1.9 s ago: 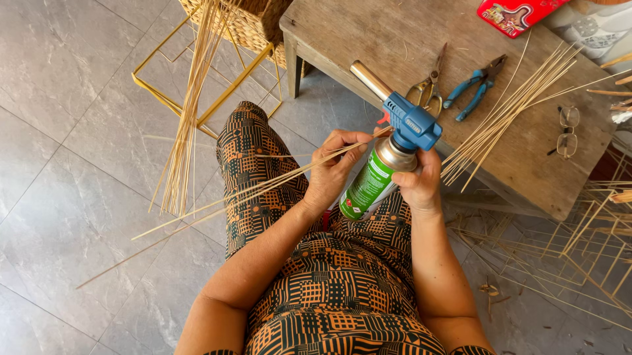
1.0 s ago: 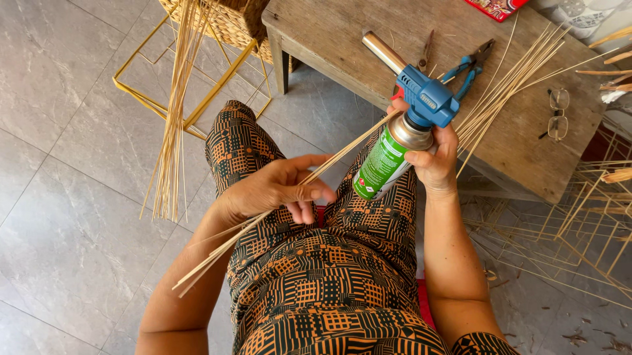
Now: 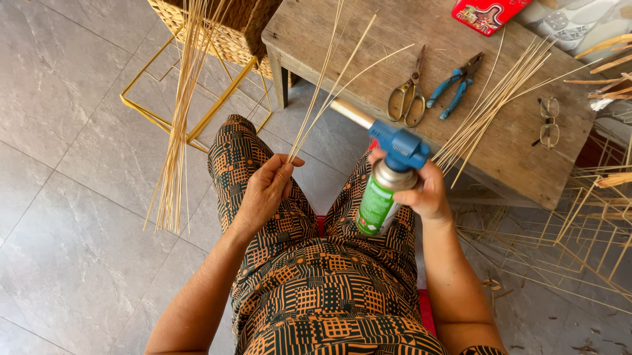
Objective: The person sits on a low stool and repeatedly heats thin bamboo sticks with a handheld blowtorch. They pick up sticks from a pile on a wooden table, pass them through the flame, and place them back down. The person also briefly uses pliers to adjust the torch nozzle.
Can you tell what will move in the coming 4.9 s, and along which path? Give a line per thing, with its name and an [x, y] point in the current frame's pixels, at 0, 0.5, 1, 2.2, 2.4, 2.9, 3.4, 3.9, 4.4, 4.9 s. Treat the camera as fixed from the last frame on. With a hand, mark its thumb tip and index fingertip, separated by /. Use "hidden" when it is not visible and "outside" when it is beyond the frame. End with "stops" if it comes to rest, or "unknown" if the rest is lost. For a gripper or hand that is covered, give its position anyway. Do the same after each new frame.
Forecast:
blue blowtorch with green gas can: [392, 176] [392, 172] [404, 161] [419, 147] [394, 178] [425, 148] [389, 170] [372, 187] [418, 182] [416, 202]
small bunch of thin bamboo sticks: [315, 118] [315, 119] [313, 122] [311, 110] [306, 103] [309, 109] [313, 107] [322, 99] [350, 62] [339, 33]
left hand: [290, 166]/[302, 166] [287, 166]/[295, 162] [285, 167]/[291, 163] [278, 163]/[285, 158] [276, 155]/[284, 150] [279, 161]/[292, 160] [285, 160]/[296, 157] [292, 152]/[295, 141] [313, 90]/[318, 78] [321, 45]/[327, 33]
right hand: [396, 195]/[382, 151] [398, 193]/[386, 145] [408, 182]/[398, 132] [423, 167]/[422, 111] [399, 198]/[385, 153] [426, 169]/[427, 117] [390, 190]/[380, 145] [379, 209]/[363, 164] [418, 203]/[422, 154] [418, 221]/[419, 177]

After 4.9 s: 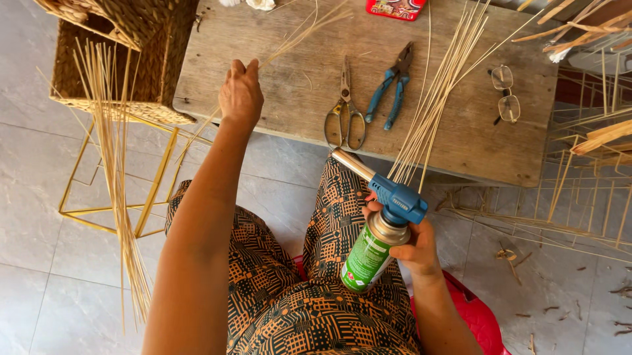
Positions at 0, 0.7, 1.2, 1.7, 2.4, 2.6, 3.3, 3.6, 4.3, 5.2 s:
blue blowtorch with green gas can: [386, 227] [410, 226] [471, 226] [474, 231] [479, 243] [479, 244] [433, 233] [369, 240] [373, 195] [391, 175]
small bunch of thin bamboo sticks: [265, 62] [266, 75] stops
small bunch of thin bamboo sticks: hidden hidden hidden hidden [404, 92] [403, 93] [343, 113] [284, 144] [283, 154] [288, 162]
left hand: [253, 77]/[255, 64] [262, 91]/[258, 69] [382, 133]/[378, 132] [390, 140]/[380, 137] [383, 115]/[382, 108] [380, 115]/[378, 112] [288, 190]/[298, 179] [244, 221]/[254, 210] [236, 233]/[242, 221] [237, 240]/[242, 227]
right hand: [392, 249]/[384, 197] [410, 248]/[408, 195] [473, 250]/[485, 196] [474, 255]/[486, 204] [476, 267]/[488, 214] [478, 268]/[492, 214] [435, 260]/[438, 197] [380, 261]/[359, 213] [378, 220]/[364, 164] [398, 199]/[397, 135]

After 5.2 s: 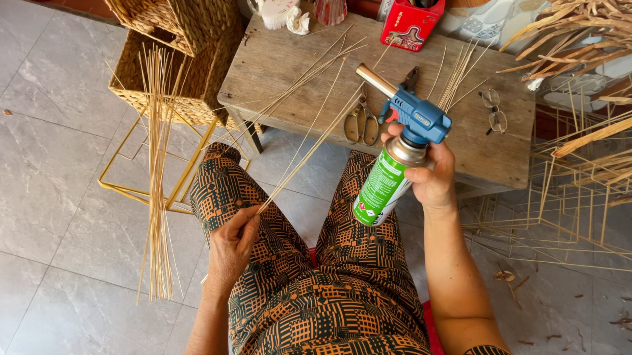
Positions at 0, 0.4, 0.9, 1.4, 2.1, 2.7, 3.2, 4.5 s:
blue blowtorch with green gas can: [403, 153] [404, 165] [404, 187] [403, 185] [409, 169] [405, 174] [373, 217] [404, 171]
small bunch of thin bamboo sticks: [309, 150] [307, 146] [290, 159] [292, 141] [305, 134] [306, 135] [302, 127] [277, 134]
left hand: [256, 217]/[261, 207] [255, 215]/[260, 205] [256, 204]/[259, 200] [251, 202]/[260, 195] [260, 202]/[270, 196] [267, 198]/[277, 193] [270, 189]/[282, 181] [272, 187]/[283, 181]
right hand: [409, 172]/[408, 120] [410, 189]/[400, 138] [413, 208]/[403, 155] [410, 205]/[402, 153] [415, 194]/[406, 137] [412, 199]/[400, 142] [384, 236]/[362, 192] [411, 190]/[402, 139]

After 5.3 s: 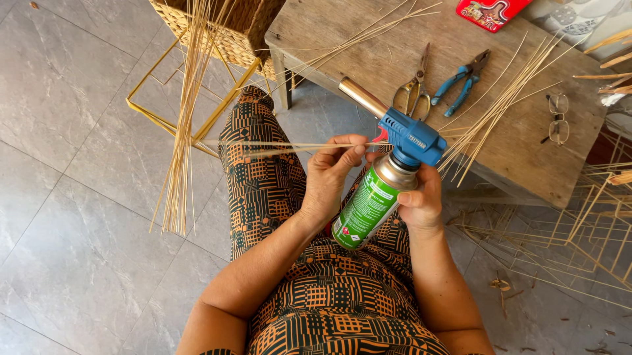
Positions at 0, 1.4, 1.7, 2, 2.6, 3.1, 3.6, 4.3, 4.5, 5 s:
blue blowtorch with green gas can: [393, 172] [415, 168] [395, 170] [416, 171] [424, 176] [411, 192] [430, 178] [426, 183] [443, 173] [427, 181]
small bunch of thin bamboo sticks: [311, 147] [373, 151] [368, 150] [364, 125] [356, 102] [352, 108] [352, 109] [350, 113] stops
left hand: [360, 150]/[363, 142] [301, 178]/[296, 133] [348, 178]/[344, 134] [338, 149]/[345, 149] [320, 141]/[328, 145] [315, 143]/[325, 148] [312, 147]/[322, 157] stops
right hand: [402, 196]/[391, 144] [417, 192]/[421, 141] [398, 191]/[399, 139] [420, 194]/[422, 136] [425, 201]/[428, 148] [413, 216]/[406, 167] [431, 202]/[435, 148] [429, 205]/[432, 151] [444, 195]/[451, 141] [430, 205]/[432, 152]

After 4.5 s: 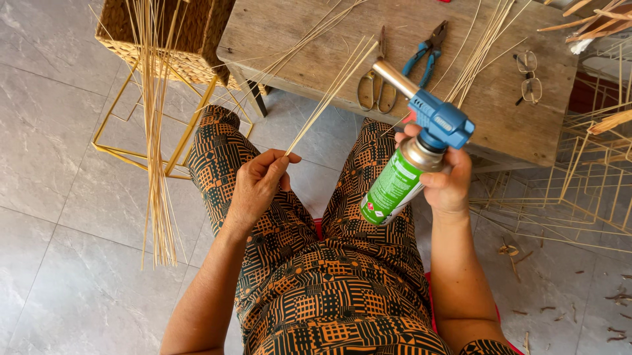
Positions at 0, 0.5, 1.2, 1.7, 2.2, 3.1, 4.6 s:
blue blowtorch with green gas can: [420, 155] [406, 166] [411, 176] [420, 185] [476, 188] [480, 191] [478, 186]
small bunch of thin bamboo sticks: [316, 113] [314, 112] [309, 87] [312, 27] [308, 43] stops
small bunch of thin bamboo sticks: hidden hidden hidden hidden hidden [430, 90] [398, 65]
left hand: [285, 158]/[298, 160] [284, 157]/[295, 159] [281, 124]/[292, 122] [301, 30]/[301, 28] [397, 116]/[393, 108] [405, 111]/[397, 108] [375, 88]/[375, 86]
right hand: [425, 177]/[422, 122] [413, 190]/[405, 136] [418, 197]/[414, 148] [421, 205]/[423, 157] [475, 212]/[488, 162] [480, 213]/[491, 167] [480, 207]/[486, 160]

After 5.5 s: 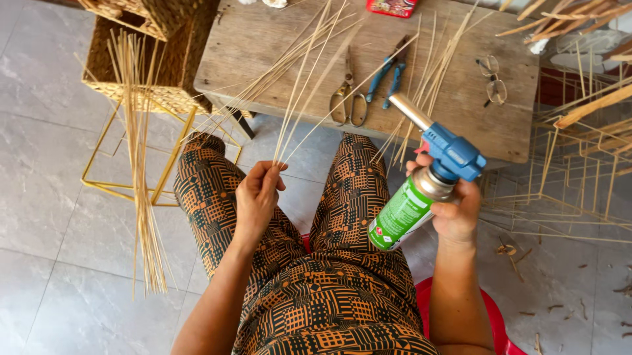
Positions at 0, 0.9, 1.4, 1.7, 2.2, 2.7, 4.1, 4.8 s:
blue blowtorch with green gas can: [430, 183] [384, 174] [396, 155] [395, 156] [368, 197] [374, 203] [377, 195] [364, 200]
small bunch of thin bamboo sticks: [304, 104] [277, 125] [287, 128] [291, 128] [289, 132] [249, 125] [261, 121] [259, 113]
left hand: [276, 168]/[285, 167] [251, 199]/[261, 193] [251, 211]/[259, 203] [254, 214]/[261, 207] [254, 209]/[261, 200] [233, 198]/[241, 191] [244, 196]/[252, 189] [248, 189]/[259, 180]
right hand: [433, 207]/[429, 157] [390, 197]/[378, 138] [402, 180]/[395, 120] [400, 180]/[394, 121] [380, 221]/[353, 181] [383, 224]/[361, 178] [384, 217]/[364, 163] [374, 222]/[349, 177]

